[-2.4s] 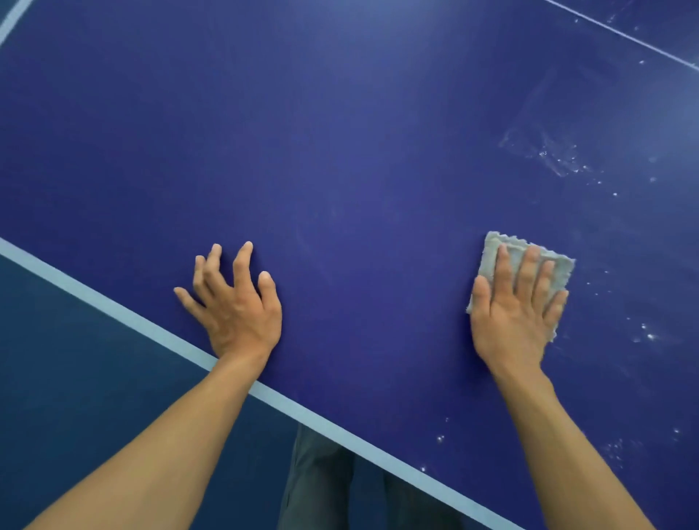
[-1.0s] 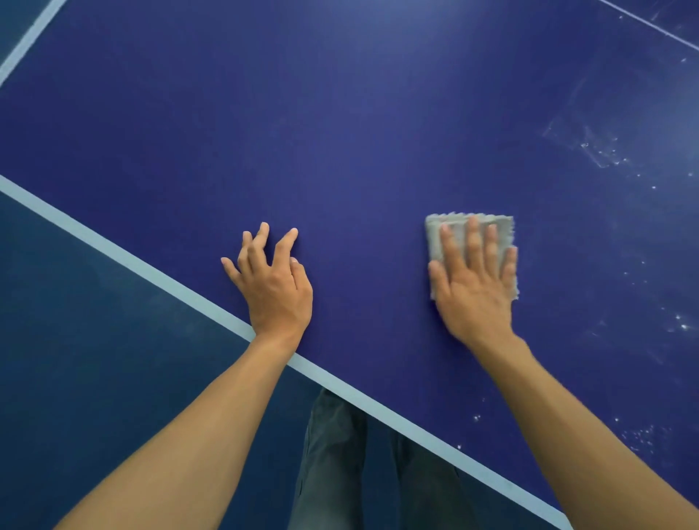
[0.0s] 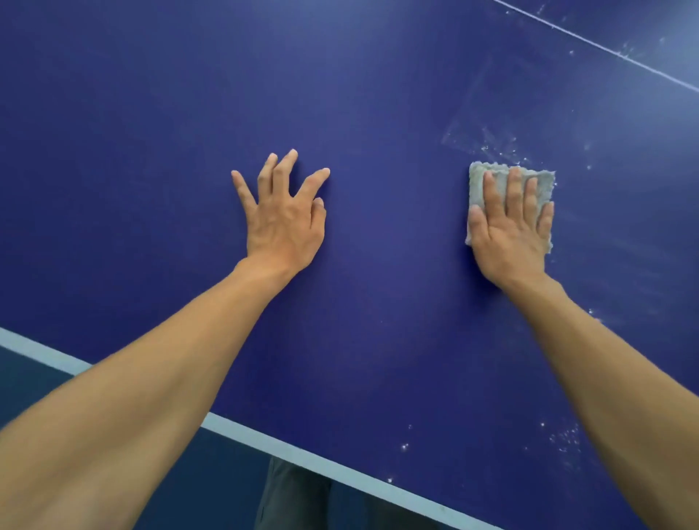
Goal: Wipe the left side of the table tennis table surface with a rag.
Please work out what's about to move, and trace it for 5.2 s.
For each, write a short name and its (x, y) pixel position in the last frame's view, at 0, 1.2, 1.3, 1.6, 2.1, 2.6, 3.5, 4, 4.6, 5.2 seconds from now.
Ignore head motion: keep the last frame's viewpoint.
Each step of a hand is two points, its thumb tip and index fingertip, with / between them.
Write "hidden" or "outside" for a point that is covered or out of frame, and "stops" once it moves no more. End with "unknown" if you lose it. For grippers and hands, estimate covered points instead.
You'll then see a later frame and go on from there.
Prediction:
grey rag: (511, 205) (504, 157) (475, 140) (461, 162) (427, 90) (465, 30) (418, 180) (282, 297) (333, 377) (434, 311)
left hand: (311, 199)/(316, 171) (348, 170)/(349, 143) (348, 170)/(349, 144) (347, 172)/(348, 146) (347, 173)/(348, 147) (347, 169)/(333, 133) (238, 244)/(230, 212) (200, 285)/(204, 259) (221, 338)/(210, 304) (281, 402)/(256, 371)
right hand: (478, 210)/(492, 174) (477, 149)/(500, 122) (445, 130)/(469, 102) (434, 168)/(442, 134) (399, 103)/(402, 71) (437, 27)/(448, 1) (391, 187)/(394, 153) (261, 329)/(247, 293) (308, 421)/(294, 374) (391, 327)/(405, 280)

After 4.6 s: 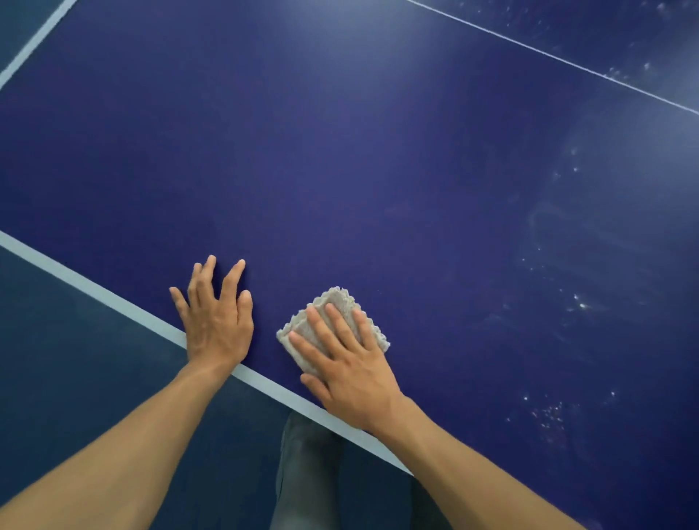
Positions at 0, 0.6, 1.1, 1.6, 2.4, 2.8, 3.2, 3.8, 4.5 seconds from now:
grey rag: (333, 337) (427, 285) (401, 266) (362, 407) (452, 408) (425, 297) (528, 382) (585, 343) (591, 289)
left hand: (241, 293)/(235, 267) (286, 352)/(267, 327) (282, 353)/(265, 327) (257, 399)/(249, 370) (324, 386)/(317, 353) (324, 386)/(316, 352) (342, 379)/(332, 349) (447, 290)/(441, 260) (445, 235)/(445, 213)
right hand: (308, 371)/(299, 331) (388, 296)/(402, 256) (366, 275)/(375, 239) (342, 441)/(328, 400) (429, 434)/(420, 390) (390, 302)/(404, 266) (495, 389)/(499, 349) (551, 346)/(566, 309) (559, 280)/(586, 254)

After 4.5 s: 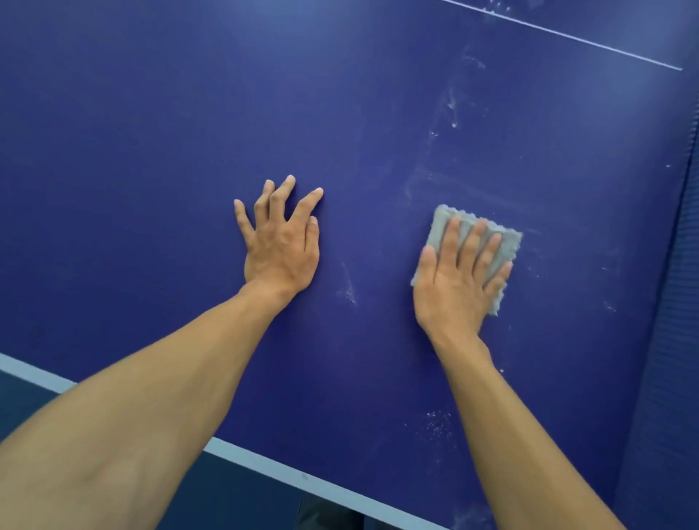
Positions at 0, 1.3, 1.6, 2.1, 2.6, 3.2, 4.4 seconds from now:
grey rag: (467, 258) (499, 207) (421, 225) (380, 122) (477, 35) (454, 50) (314, 167)
left hand: (307, 218)/(311, 192) (319, 184)/(320, 157) (326, 182)/(324, 151) (322, 184)/(324, 152) (323, 186)/(325, 156) (323, 185)/(324, 156) (160, 326)/(154, 296)
right hand: (433, 253)/(462, 219) (462, 198)/(491, 169) (392, 242)/(399, 203) (351, 130)/(361, 94) (446, 30)/(465, 2) (422, 49)/(435, 18) (285, 187)/(280, 151)

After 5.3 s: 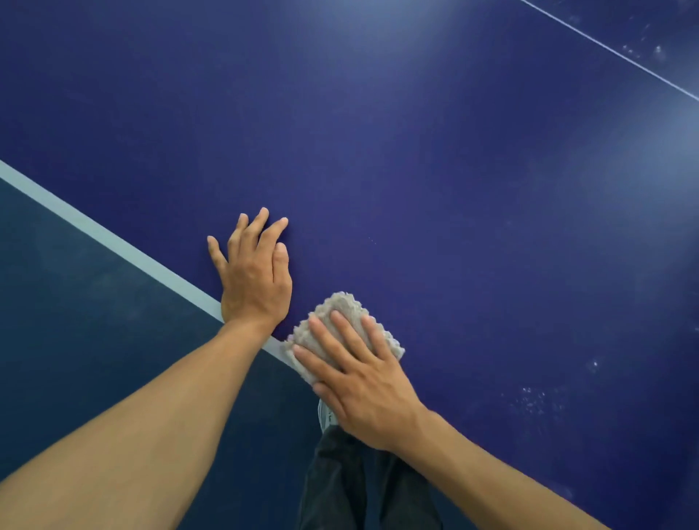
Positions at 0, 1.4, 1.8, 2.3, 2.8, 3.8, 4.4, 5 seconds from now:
grey rag: (342, 344) (522, 220) (537, 162) outside outside (557, 223) (635, 239) outside
left hand: (276, 244)/(280, 223) (433, 218)/(430, 193) (431, 224)/(427, 197) (434, 222)/(427, 195) (435, 221)/(424, 194) (434, 220)/(423, 193) (436, 221)/(430, 191) (432, 224)/(432, 192)
right hand: (321, 382)/(302, 345) (500, 235)/(489, 203) (512, 165)/(518, 137) (673, 160)/(696, 145) outside (527, 236)/(533, 202) (606, 231)/(629, 208) outside

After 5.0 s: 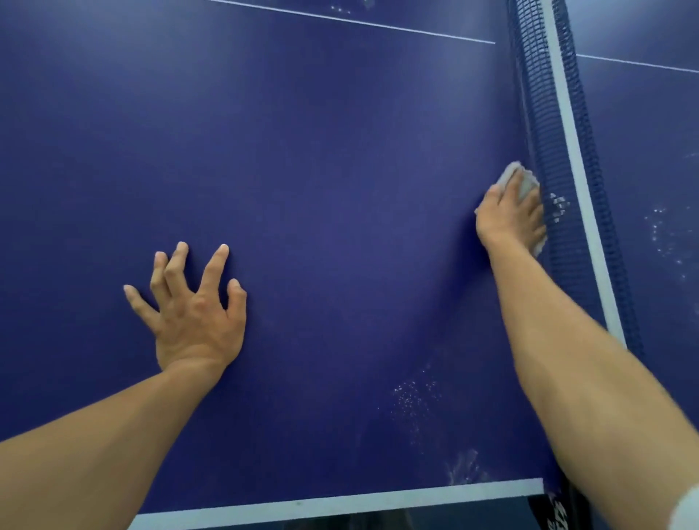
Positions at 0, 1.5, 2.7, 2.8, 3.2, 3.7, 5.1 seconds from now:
grey rag: (517, 204) (387, 417) (509, 472) (521, 421) (341, 318) (510, 239) (287, 343)
left hand: (230, 283)/(213, 250) (221, 430)/(208, 390) (220, 432)/(208, 389) (219, 434)/(207, 390) (223, 432)/(210, 389) (226, 435)/(214, 386) (42, 483)/(31, 440)
right hand: (498, 189)/(523, 175) (351, 428)/(365, 380) (474, 450)/(511, 427) (484, 400)/(521, 380) (308, 334)/(313, 291) (481, 223)/(506, 204) (243, 343)/(266, 301)

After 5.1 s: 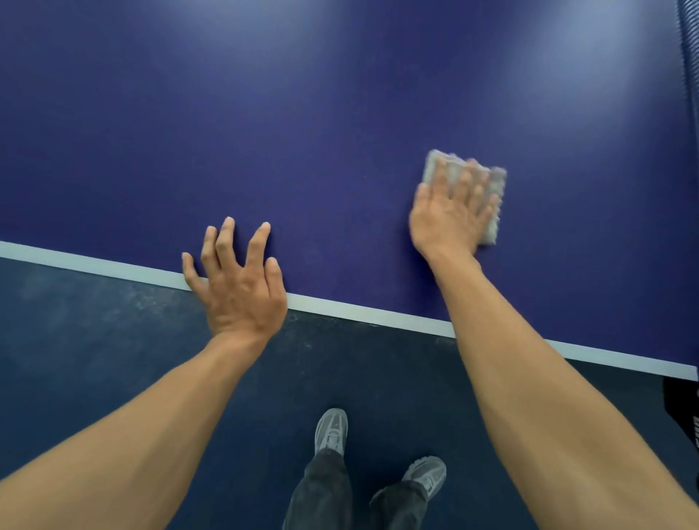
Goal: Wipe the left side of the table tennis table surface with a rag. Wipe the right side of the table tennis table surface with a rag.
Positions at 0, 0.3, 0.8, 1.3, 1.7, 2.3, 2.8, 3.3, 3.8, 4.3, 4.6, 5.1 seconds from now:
grey rag: (462, 196) (334, 271) (518, 363) outside outside outside outside outside outside outside outside outside
table tennis net: (691, 60) (691, 60) (691, 60) (691, 60) (691, 60) (691, 60) (691, 60) (691, 60) outside (661, 134) (677, 133) (691, 127)
left hand: (266, 260)/(257, 230) (263, 259)/(255, 231) (350, 325)/(355, 306) outside outside outside outside outside outside (666, 215)/(675, 180) (667, 218)/(677, 187) (683, 215)/(678, 190)
right hand: (426, 188)/(447, 160) (301, 316)/(293, 267) (500, 394)/(500, 349) outside outside outside outside outside outside outside outside outside

